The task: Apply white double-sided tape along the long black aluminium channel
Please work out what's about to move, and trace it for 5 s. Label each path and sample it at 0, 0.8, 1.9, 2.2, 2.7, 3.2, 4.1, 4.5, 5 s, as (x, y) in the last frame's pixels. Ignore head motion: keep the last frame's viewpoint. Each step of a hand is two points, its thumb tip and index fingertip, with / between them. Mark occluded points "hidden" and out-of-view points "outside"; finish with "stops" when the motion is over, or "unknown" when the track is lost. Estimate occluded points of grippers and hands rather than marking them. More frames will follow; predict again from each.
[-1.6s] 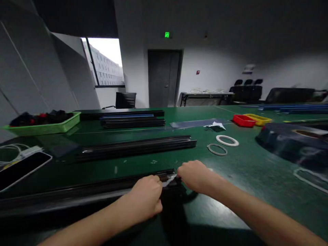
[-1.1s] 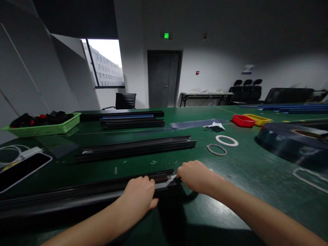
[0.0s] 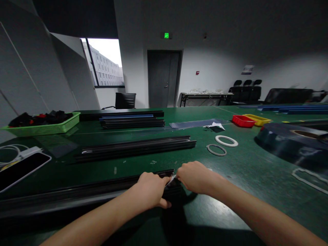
left hand: (170, 208)/(171, 178) (156, 199)/(152, 193) (158, 195)/(156, 197) (156, 195)/(162, 193) (158, 197)/(161, 189) (166, 207)/(172, 178) (172, 207)/(173, 182) stops
right hand: (183, 178)/(184, 179) (182, 176)/(180, 181) (190, 176)/(185, 178) (189, 176)/(185, 178) (188, 177)/(184, 178) (186, 177)/(184, 179) (187, 183)/(188, 186) (188, 185)/(188, 186) (188, 185)/(188, 187)

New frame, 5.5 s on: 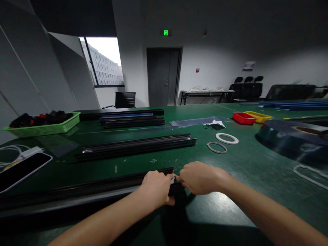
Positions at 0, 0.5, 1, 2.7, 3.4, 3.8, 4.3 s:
white double-sided tape roll: hidden hidden hidden (183, 153) (190, 154) stops
left hand: (172, 202)/(172, 177) (172, 201)/(173, 176) (170, 199)/(172, 176) (170, 195)/(167, 189) (141, 197)/(135, 194) stops
right hand: (188, 184)/(187, 184) (188, 185)/(188, 185) (189, 182)/(189, 185) (186, 158)/(179, 149) (188, 177)/(178, 179) (187, 180)/(177, 181) (174, 191)/(171, 184)

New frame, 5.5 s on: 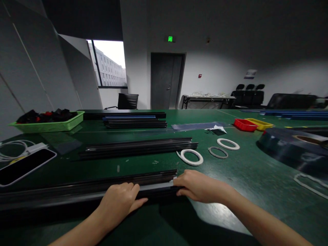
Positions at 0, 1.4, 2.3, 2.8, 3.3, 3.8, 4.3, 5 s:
long black aluminium channel: (95, 197) (113, 195) (130, 193) (144, 192) (142, 191) (162, 190) (163, 190) (184, 186)
right hand: (180, 192)/(178, 192) (198, 193)/(202, 194) (178, 195)/(184, 196) (181, 199)/(183, 197) (176, 199)/(178, 198) (199, 199)/(202, 196) (179, 201)/(178, 196) (194, 196)/(195, 191)

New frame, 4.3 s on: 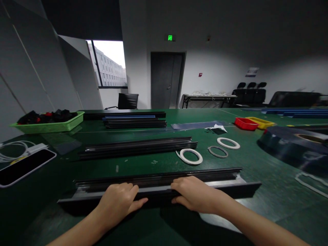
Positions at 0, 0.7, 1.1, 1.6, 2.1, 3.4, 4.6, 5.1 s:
long black aluminium channel: (160, 189) (181, 186) (183, 186) (198, 184) (203, 183) (212, 183) stops
left hand: (144, 198)/(134, 196) (142, 196)/(133, 194) (144, 197)/(135, 195) (143, 195)/(134, 193) (143, 194)/(135, 193) (142, 195)/(134, 195) (130, 183)/(138, 178) (130, 183)/(137, 178)
right hand: (175, 201)/(174, 196) (190, 196)/(192, 190) (175, 198)/(177, 194) (191, 196)/(194, 189) (179, 198)/(181, 190) (175, 197)/(178, 195) (174, 200)/(178, 195) (174, 200)/(178, 195)

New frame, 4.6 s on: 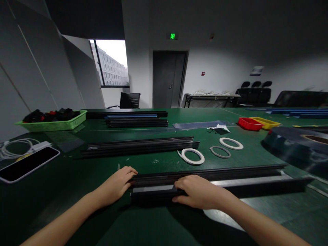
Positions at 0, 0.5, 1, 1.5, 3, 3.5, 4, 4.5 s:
left hand: (132, 182)/(140, 177) (132, 181)/(138, 177) (132, 182)/(138, 178) (133, 182)/(138, 178) (134, 184)/(135, 184) (136, 184)/(140, 181) (136, 184)/(141, 180) (133, 183)/(137, 182)

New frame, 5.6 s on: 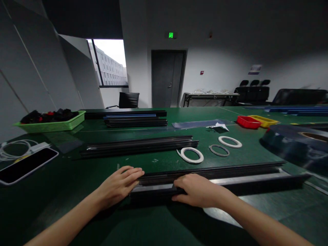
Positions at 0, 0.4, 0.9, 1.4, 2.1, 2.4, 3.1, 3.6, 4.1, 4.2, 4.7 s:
white tape backing strip: hidden (142, 182) (144, 182) (153, 179) (153, 182) (154, 182) (162, 180) (160, 179) (161, 180) (160, 179) (163, 176)
left hand: (136, 183)/(141, 180) (134, 183)/(140, 184) (134, 183)/(143, 181) (129, 189)/(151, 182) (131, 188)/(152, 181) (133, 187)/(151, 181) (144, 200)/(149, 190) (137, 196)/(137, 192) (143, 200)/(139, 191) (143, 197)/(139, 192) (142, 196)/(139, 192)
right hand: (174, 199)/(178, 194) (175, 199)/(179, 194) (175, 199)/(179, 194) (172, 201)/(162, 179) (170, 214)/(155, 181) (169, 211)/(157, 183) (170, 182)/(166, 185) (173, 179)/(164, 181) (172, 178)/(169, 180) (172, 177)/(169, 180) (174, 173)/(172, 177)

